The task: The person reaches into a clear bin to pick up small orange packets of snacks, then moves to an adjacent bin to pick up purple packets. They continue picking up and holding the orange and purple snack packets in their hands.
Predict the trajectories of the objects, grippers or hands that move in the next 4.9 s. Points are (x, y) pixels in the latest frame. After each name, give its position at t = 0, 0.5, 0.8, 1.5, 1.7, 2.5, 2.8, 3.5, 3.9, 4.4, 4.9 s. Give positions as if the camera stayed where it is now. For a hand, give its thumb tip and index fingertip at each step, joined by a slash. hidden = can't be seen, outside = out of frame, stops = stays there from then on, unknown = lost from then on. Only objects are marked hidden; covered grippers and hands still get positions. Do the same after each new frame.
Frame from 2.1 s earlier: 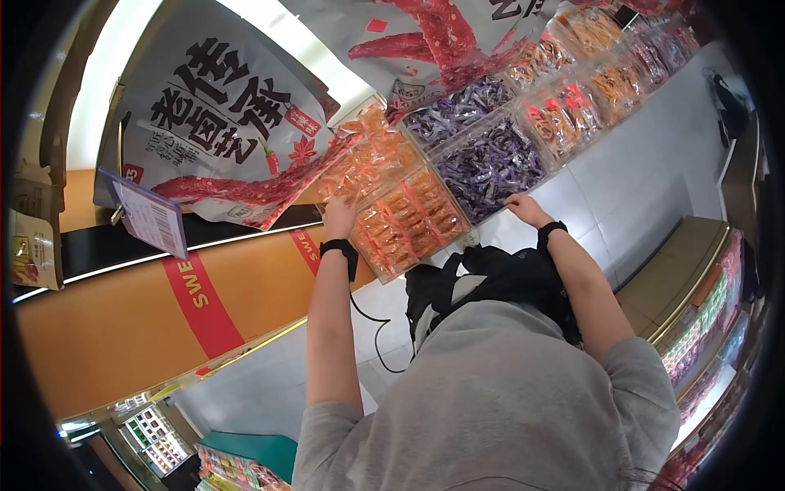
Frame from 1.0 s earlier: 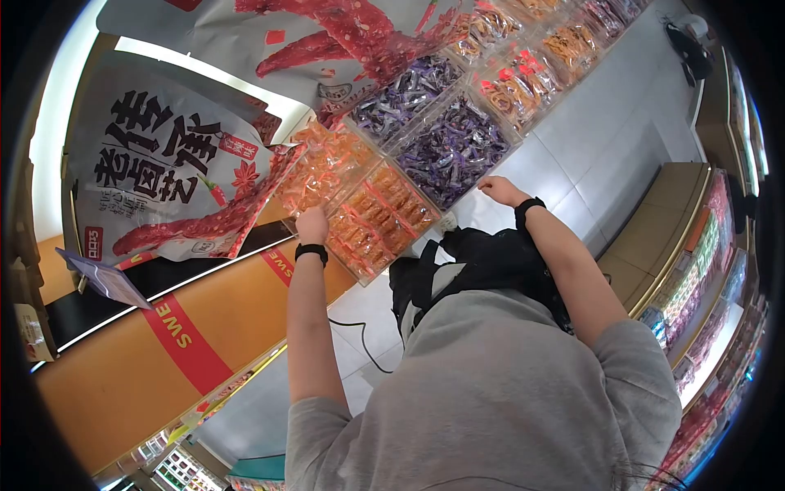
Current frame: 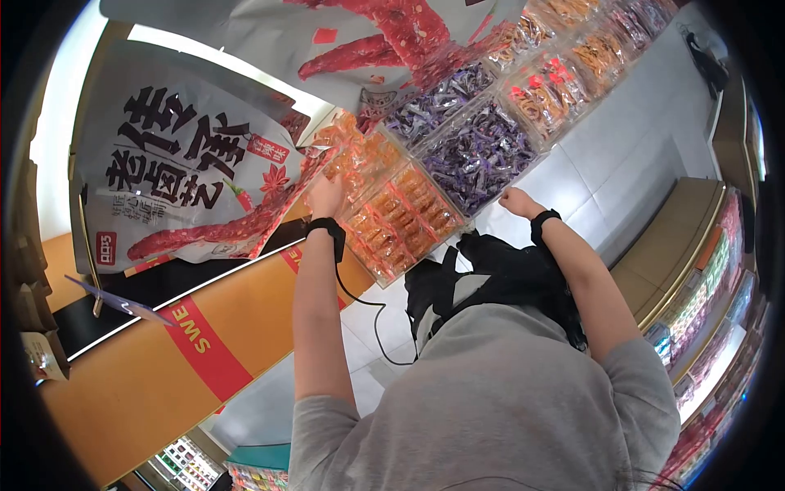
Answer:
clear bin of loose orange snack packets: (356, 161) (356, 161) (354, 162) (340, 180) (337, 187) (337, 177) (338, 180) (343, 182) (344, 183) (346, 182) (351, 189)
clear bin of neatly stacked orange snack packets: (401, 221) (401, 221) (401, 221) (401, 221) (398, 224) (401, 220) (402, 220) (405, 222) (408, 227) (409, 226) (415, 237)
left hand: (345, 176)/(323, 164) (353, 177)/(325, 154) (355, 185)/(336, 169) (365, 253)/(346, 243) (379, 279)/(367, 278) (379, 287)/(384, 286) (381, 286)/(385, 286) (381, 287)/(385, 291) (385, 289)/(386, 290) (387, 289)/(385, 286) (392, 294)/(394, 296)
right hand: (499, 202)/(503, 201) (497, 200)/(504, 200) (497, 200)/(504, 199) (402, 185)/(390, 180) (386, 188)/(372, 184) (367, 195)/(369, 191) (366, 195)/(370, 192) (371, 196)/(374, 197) (376, 196)/(372, 198) (386, 188)/(387, 185) (400, 195)/(396, 196)

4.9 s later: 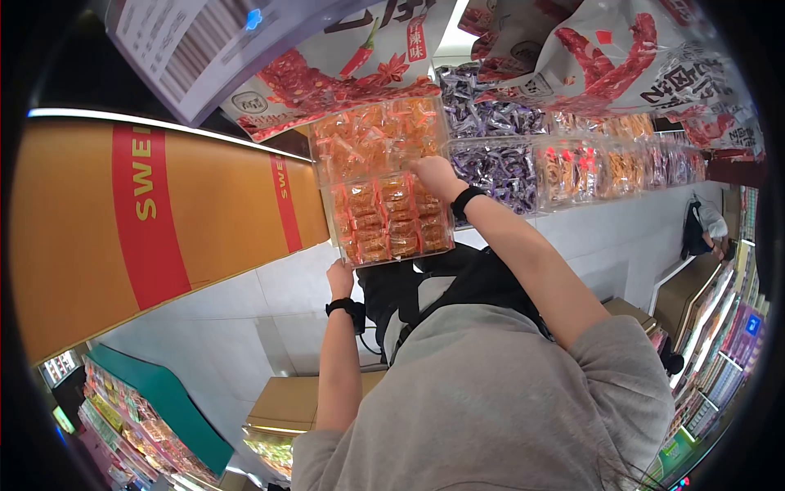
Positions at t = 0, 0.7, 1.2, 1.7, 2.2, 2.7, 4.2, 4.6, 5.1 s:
left hand: (348, 261)/(346, 264) (349, 253)/(344, 244) (348, 285)/(340, 274) (392, 381)/(391, 378) (377, 364)/(377, 358) (395, 370)/(396, 365) (348, 207)/(345, 193) (345, 167)/(332, 144) (381, 142)/(347, 125)
right hand: (421, 172)/(415, 171) (417, 173)/(413, 170) (416, 169)/(418, 163) (428, 161)/(433, 155) (419, 169)/(424, 162) (422, 165)/(426, 158) (419, 193)/(411, 160) (418, 185)/(415, 158) (464, 189)/(458, 171)

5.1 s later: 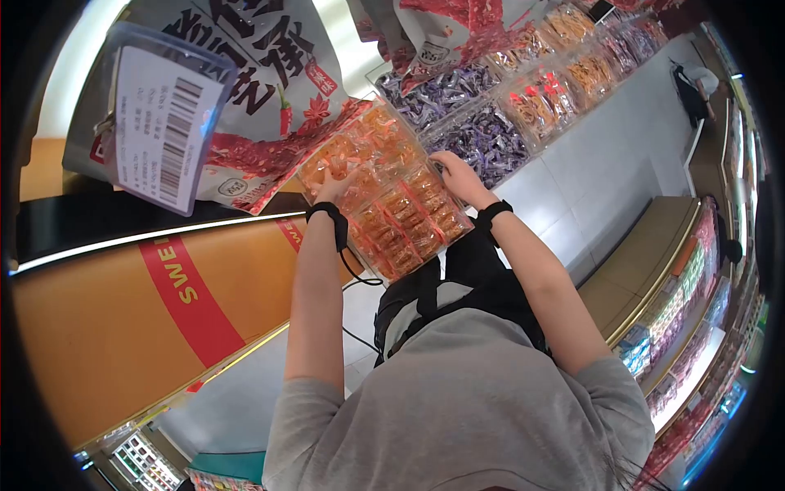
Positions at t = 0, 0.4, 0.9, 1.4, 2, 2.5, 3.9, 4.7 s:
handful of orange snack packets: hidden (349, 166) (347, 170) (330, 166) (454, 157) (478, 157) stops
left hand: (359, 167)/(327, 167) (372, 175)/(335, 171) (368, 180)/(340, 175) (349, 175)/(330, 172) (467, 175)/(453, 157) (461, 162)/(448, 144) (393, 140)/(365, 117) (397, 149)/(392, 120)
right hand: (446, 169)/(433, 157) (485, 191)/(478, 185) (481, 211)/(475, 207) (457, 190)/(452, 184) (469, 160)/(461, 157) (485, 157)/(480, 157) (462, 195)/(469, 176) (463, 197)/(468, 177)

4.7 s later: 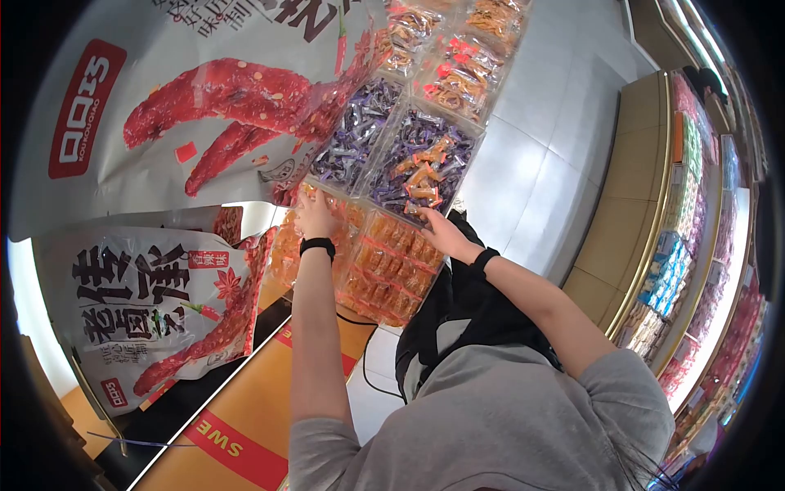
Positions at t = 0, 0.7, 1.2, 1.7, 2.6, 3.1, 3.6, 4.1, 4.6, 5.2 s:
handful of orange snack packets: (314, 199) (312, 204) (384, 214) (419, 171) (409, 169) (409, 169) (409, 169) (409, 169) hidden hidden
handful of orange snack packets: hidden hidden hidden hidden (310, 220) (312, 217) (311, 218) (313, 224) (417, 167) (409, 165)
left hand: (339, 216)/(320, 191) (329, 222)/(317, 203) (399, 217)/(393, 198) (422, 192)/(402, 156) (334, 228)/(288, 214) (338, 230)/(295, 216) (330, 235)/(302, 216) (329, 235)/(305, 217) (431, 188)/(422, 161) (410, 184)/(387, 156)
right hand: (424, 232)/(419, 208) (419, 226)/(413, 209) (402, 189)/(381, 203) (431, 169)/(420, 173) (417, 194)/(413, 190) (416, 197)/(411, 193) (417, 198)/(412, 195) (414, 201)/(408, 200) (445, 175)/(424, 178) (439, 172)/(433, 169)

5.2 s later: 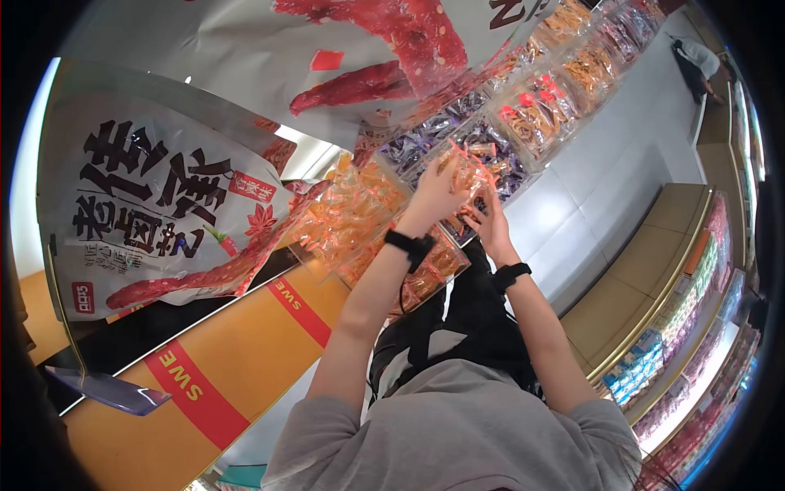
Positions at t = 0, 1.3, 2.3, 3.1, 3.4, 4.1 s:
handful of orange snack packets: hidden (328, 198) (316, 210) (467, 205) (469, 178) (467, 166)
left hand: (466, 193)/(455, 157) (345, 232)/(321, 190) (324, 225)/(315, 206) (466, 235)/(471, 209) (459, 190)/(465, 170) (486, 173)/(477, 149)
right hand: (495, 194)/(486, 187) (483, 210)/(486, 201) (488, 211)/(486, 204) (494, 203)/(477, 196) (503, 204)/(497, 195) (486, 191)/(468, 190)

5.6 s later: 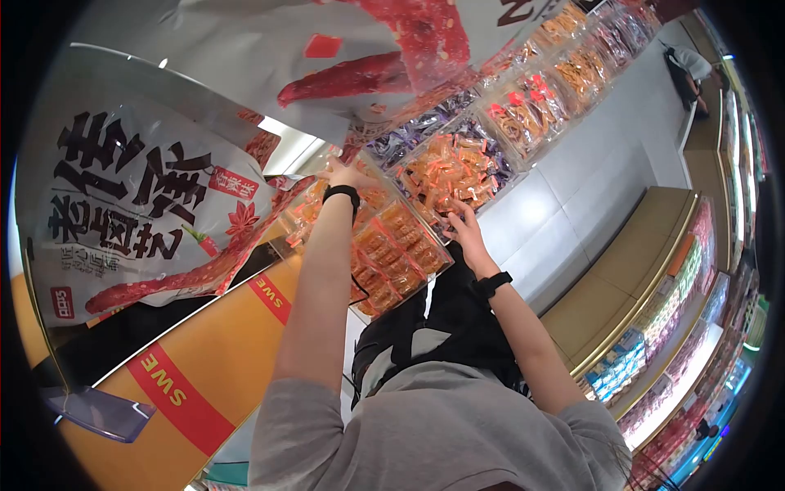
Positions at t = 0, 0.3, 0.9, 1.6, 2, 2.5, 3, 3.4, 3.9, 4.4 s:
handful of orange snack packets: hidden (339, 158) (333, 173) (356, 193) (484, 187) (469, 155) (470, 166) stops
left hand: (379, 188)/(341, 148) (372, 184)/(345, 153) (350, 176)/(339, 165) (381, 209)/(369, 182) (484, 212)/(495, 190) (484, 193)/(483, 161) (352, 202)/(311, 193) (381, 200)/(337, 184) (376, 206)/(344, 190) (358, 196)/(335, 188)
right hand: (450, 214)/(452, 201) (453, 214)/(452, 202) (456, 214)/(453, 203) (425, 203)/(407, 203) (494, 186)/(474, 177) (489, 164)/(474, 160) (472, 181)/(486, 168) (476, 195)/(493, 181) (472, 199)/(484, 187) (471, 201)/(476, 190)

